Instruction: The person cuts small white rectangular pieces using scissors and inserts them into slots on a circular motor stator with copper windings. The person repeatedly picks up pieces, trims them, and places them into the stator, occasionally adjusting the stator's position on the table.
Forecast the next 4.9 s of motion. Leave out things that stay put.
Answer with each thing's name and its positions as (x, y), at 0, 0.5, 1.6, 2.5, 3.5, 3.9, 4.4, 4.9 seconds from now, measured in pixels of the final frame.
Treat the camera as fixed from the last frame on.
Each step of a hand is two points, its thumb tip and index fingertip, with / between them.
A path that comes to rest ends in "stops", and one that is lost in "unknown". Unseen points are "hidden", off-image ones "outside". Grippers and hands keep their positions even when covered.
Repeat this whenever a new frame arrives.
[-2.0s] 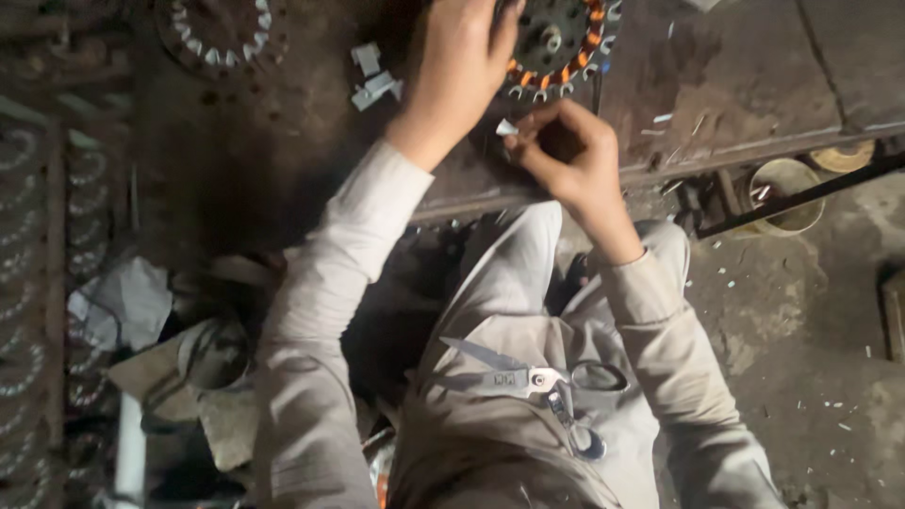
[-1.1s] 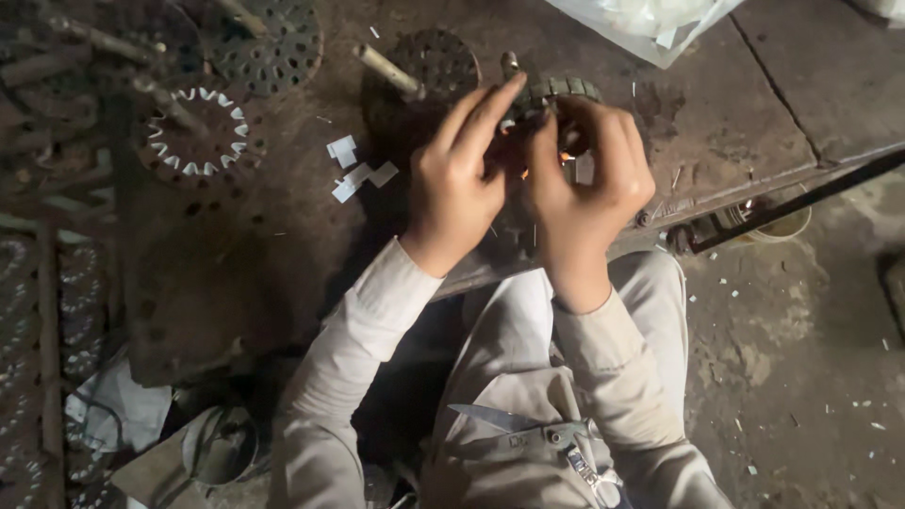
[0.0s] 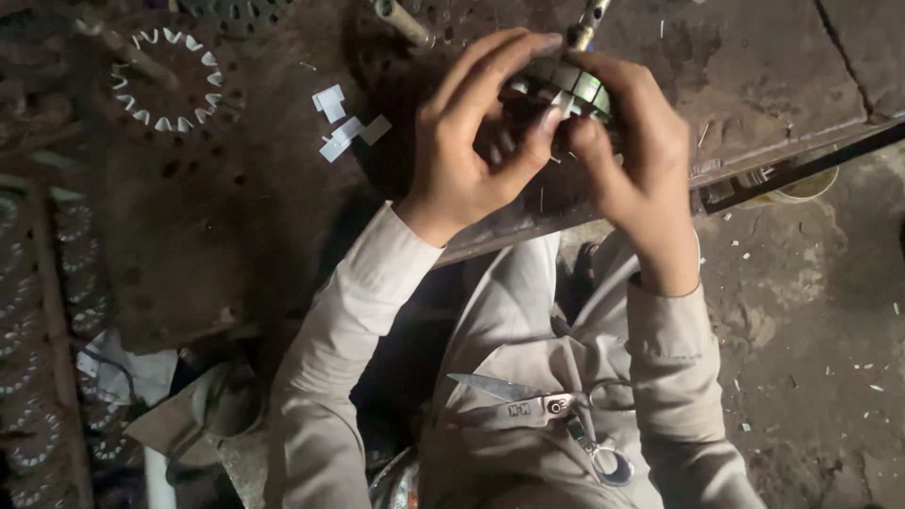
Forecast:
motor stator with copper windings: (557, 93) (572, 97) (585, 91) (503, 110) stops
large metal scissors: (554, 406) (554, 406) (554, 406) (554, 406) (574, 432) (463, 376) (442, 335) (428, 330)
small white insulation piece: (375, 130) (375, 130) (375, 130) hidden hidden hidden (396, 175) (398, 214)
left hand: (548, 111)/(539, 41) (552, 109)/(547, 63) (560, 117)/(548, 65) (394, 157)/(380, 130) (387, 169)/(370, 139) (403, 168)/(383, 133) (400, 182)/(383, 158) (390, 279)/(381, 256)
right hand: (578, 129)/(592, 72) (582, 113)/(599, 74) (609, 105)/(609, 56) (610, 461)/(598, 413) (604, 401)/(599, 375) (481, 357)/(487, 346) (449, 343)/(457, 307) (449, 337)/(442, 307)

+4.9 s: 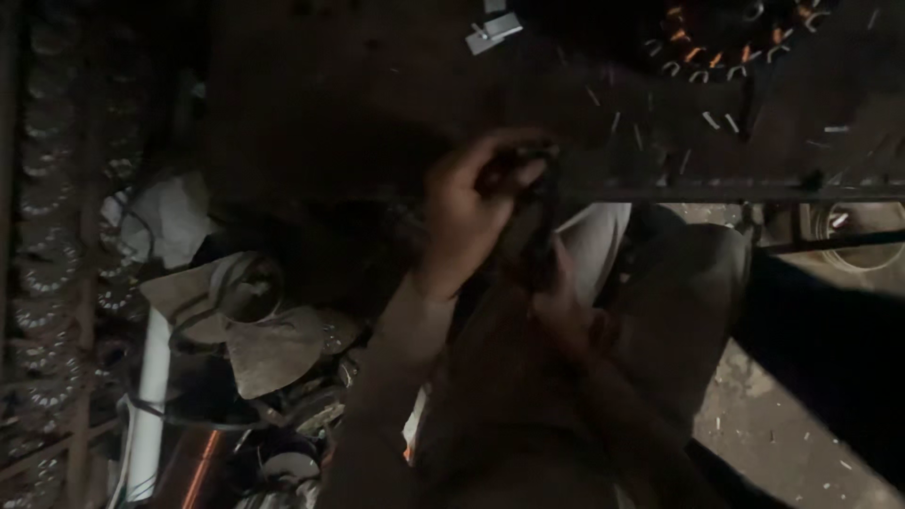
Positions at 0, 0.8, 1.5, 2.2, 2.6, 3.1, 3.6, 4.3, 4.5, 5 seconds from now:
large metal scissors: (544, 233) (543, 217) (539, 210) (545, 208) (535, 200) (497, 207) (490, 215) (479, 227) (504, 221) (538, 213)
small white insulation piece: (583, 95) (560, 150) (564, 154) (571, 168) (589, 177) (505, 177) (506, 159) (508, 131) (560, 119) (578, 98)
left hand: (538, 163)/(539, 134) (535, 173)/(533, 154) (533, 173)/(530, 159) (541, 184)/(543, 173) (551, 189)/(543, 176) (510, 154)/(497, 136) (529, 93)/(514, 71) (493, 118)/(472, 90) (511, 129)/(502, 101) (558, 109)/(557, 83)
right hand: (524, 260)/(526, 229) (520, 257)/(524, 228) (520, 255)/(529, 238) (511, 249)/(533, 237) (520, 244)/(525, 237) (488, 261)/(509, 260) (466, 277)/(474, 257) (480, 295)/(489, 275) (483, 282)/(500, 252) (517, 265)/(524, 259)

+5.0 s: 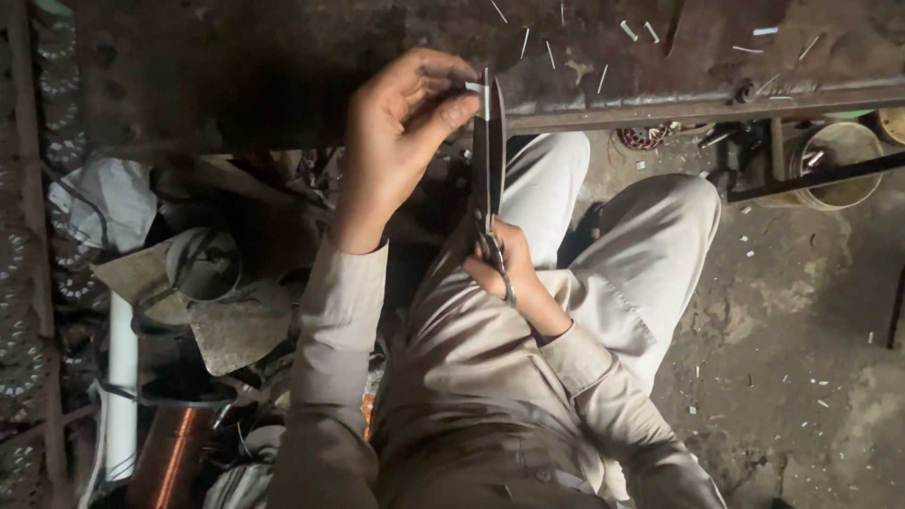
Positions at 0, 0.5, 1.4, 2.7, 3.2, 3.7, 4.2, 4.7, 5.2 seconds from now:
large metal scissors: (488, 205) (495, 204) (497, 211) (494, 212) (498, 208) (498, 200) (498, 199) (501, 203) (518, 221)
small white insulation piece: (478, 99) (492, 100) (492, 117) (488, 102) (497, 85) (496, 83) (507, 84) (500, 85) (427, 62)
left hand: (475, 103)/(470, 75) (487, 105)/(482, 80) (490, 119)/(478, 103) (482, 105)/(476, 73) (498, 98)/(492, 64) (490, 91)/(483, 66) (501, 93)/(496, 66) (497, 93)/(491, 69) (428, 75)/(403, 38)
right hand: (472, 260)/(478, 254) (471, 257)/(482, 249) (478, 259)/(492, 257) (477, 259)/(483, 247) (472, 258)/(481, 246) (477, 254)/(487, 247) (474, 248)/(485, 242) (478, 251)/(488, 247) (503, 270)/(529, 256)

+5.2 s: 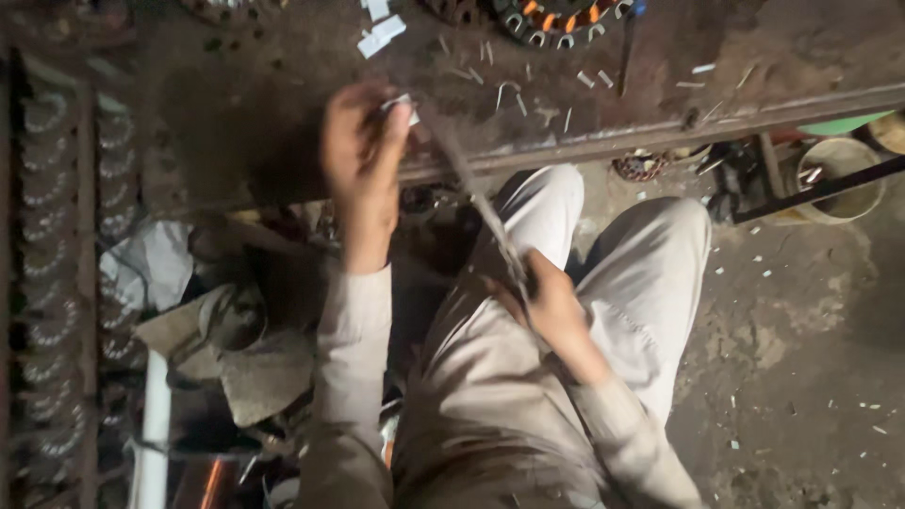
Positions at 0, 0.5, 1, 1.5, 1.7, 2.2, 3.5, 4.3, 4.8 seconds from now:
large metal scissors: (498, 238) (535, 359) stops
small white insulation piece: (402, 107) (499, 200) (517, 218) (540, 238) (523, 232) (449, 173) hidden hidden hidden
left hand: (402, 117)/(382, 91) (489, 218)/(484, 193) (503, 230)/(507, 206) (528, 251)/(532, 244) (523, 247)/(515, 248) (449, 165)/(433, 161) (403, 80)/(394, 70) (401, 83)/(392, 72) (400, 75)/(391, 65)
right hand: (494, 289)/(517, 275) (584, 366)/(577, 331) (533, 233)/(533, 219) (555, 242)/(556, 238) (545, 245)/(553, 237) (464, 199)/(461, 165) (428, 84)/(431, 66) (429, 87)/(430, 75) (424, 80)/(426, 62)

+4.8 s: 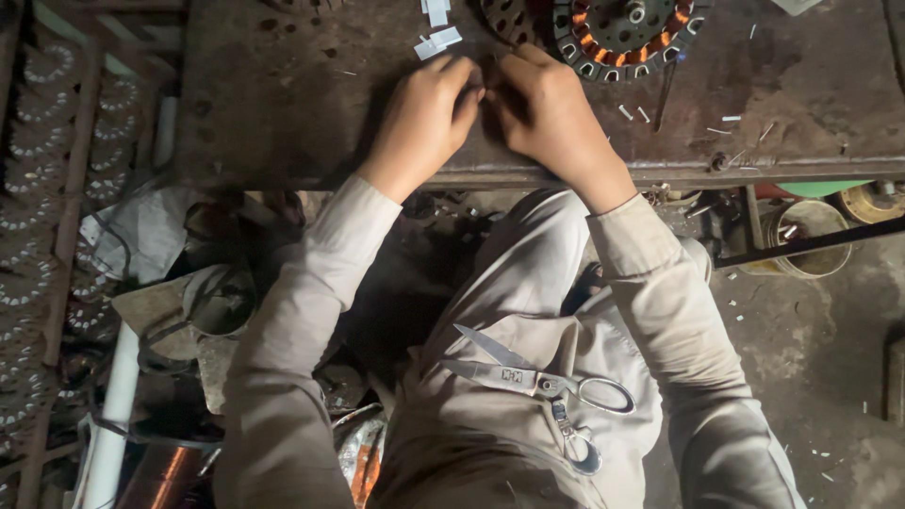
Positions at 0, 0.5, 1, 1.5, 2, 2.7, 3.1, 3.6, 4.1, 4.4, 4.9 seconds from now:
motor stator with copper windings: (631, 20) (631, 20) (631, 20) (631, 20) (631, 20) (631, 20) (663, 19) (704, 15) (724, 46) (717, 61) (728, 51)
left hand: (476, 92)/(470, 82) (477, 86)/(472, 78) (476, 86)/(472, 79) (477, 90)/(469, 83) (485, 92)/(479, 77) (495, 77)/(492, 66) outside (648, 31)/outside (661, 70)/outside (664, 81)/(701, 13) (705, 52)/outside
right hand: (497, 100)/(505, 84) (495, 95)/(510, 80) (503, 106)/(506, 86) (501, 104)/(503, 93) (504, 105)/(497, 88) (506, 96)/(530, 86) (607, 60)/(621, 61) outside (799, 19)/(821, 10) (797, 14)/(825, 23) (746, 55)/outside

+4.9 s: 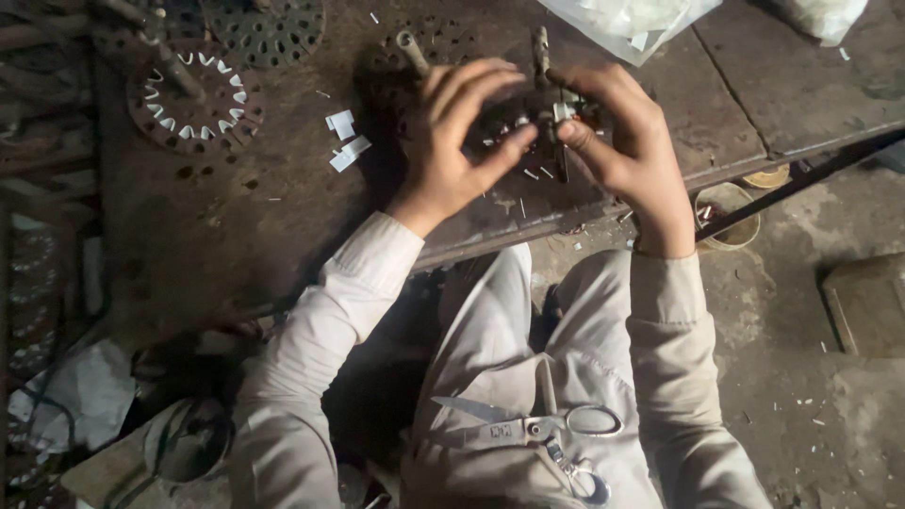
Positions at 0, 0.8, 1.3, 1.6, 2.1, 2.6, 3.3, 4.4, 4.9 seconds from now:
motor stator with copper windings: (544, 120) (524, 124) (521, 146) (526, 149) (513, 109) (494, 108) (462, 168) stops
large metal scissors: (533, 430) (533, 430) (533, 430) (533, 430) (533, 430) (533, 430) (527, 453) (415, 333) (412, 324)
small white insulation piece: (561, 112) (537, 156) hidden hidden hidden hidden hidden hidden hidden
small white insulation piece: (342, 160) (342, 160) (342, 160) (342, 160) (342, 160) (342, 160) (342, 160) (306, 192) (375, 286)
left hand: (524, 131)/(511, 81) (536, 166)/(524, 126) (539, 189)/(535, 146) (540, 201)/(541, 154) (513, 138)/(487, 97) (486, 100)/(465, 72) (417, 114)/(396, 98) (331, 182)/(281, 169) (381, 294)/(370, 275)
right hand: (552, 129)/(559, 75) (546, 154)/(558, 138) (551, 184)/(562, 147) (554, 192)/(568, 156) (563, 148)/(593, 94) (525, 134)/(555, 79) outside/(568, 462) (400, 373)/(409, 354) (395, 376)/(408, 345)

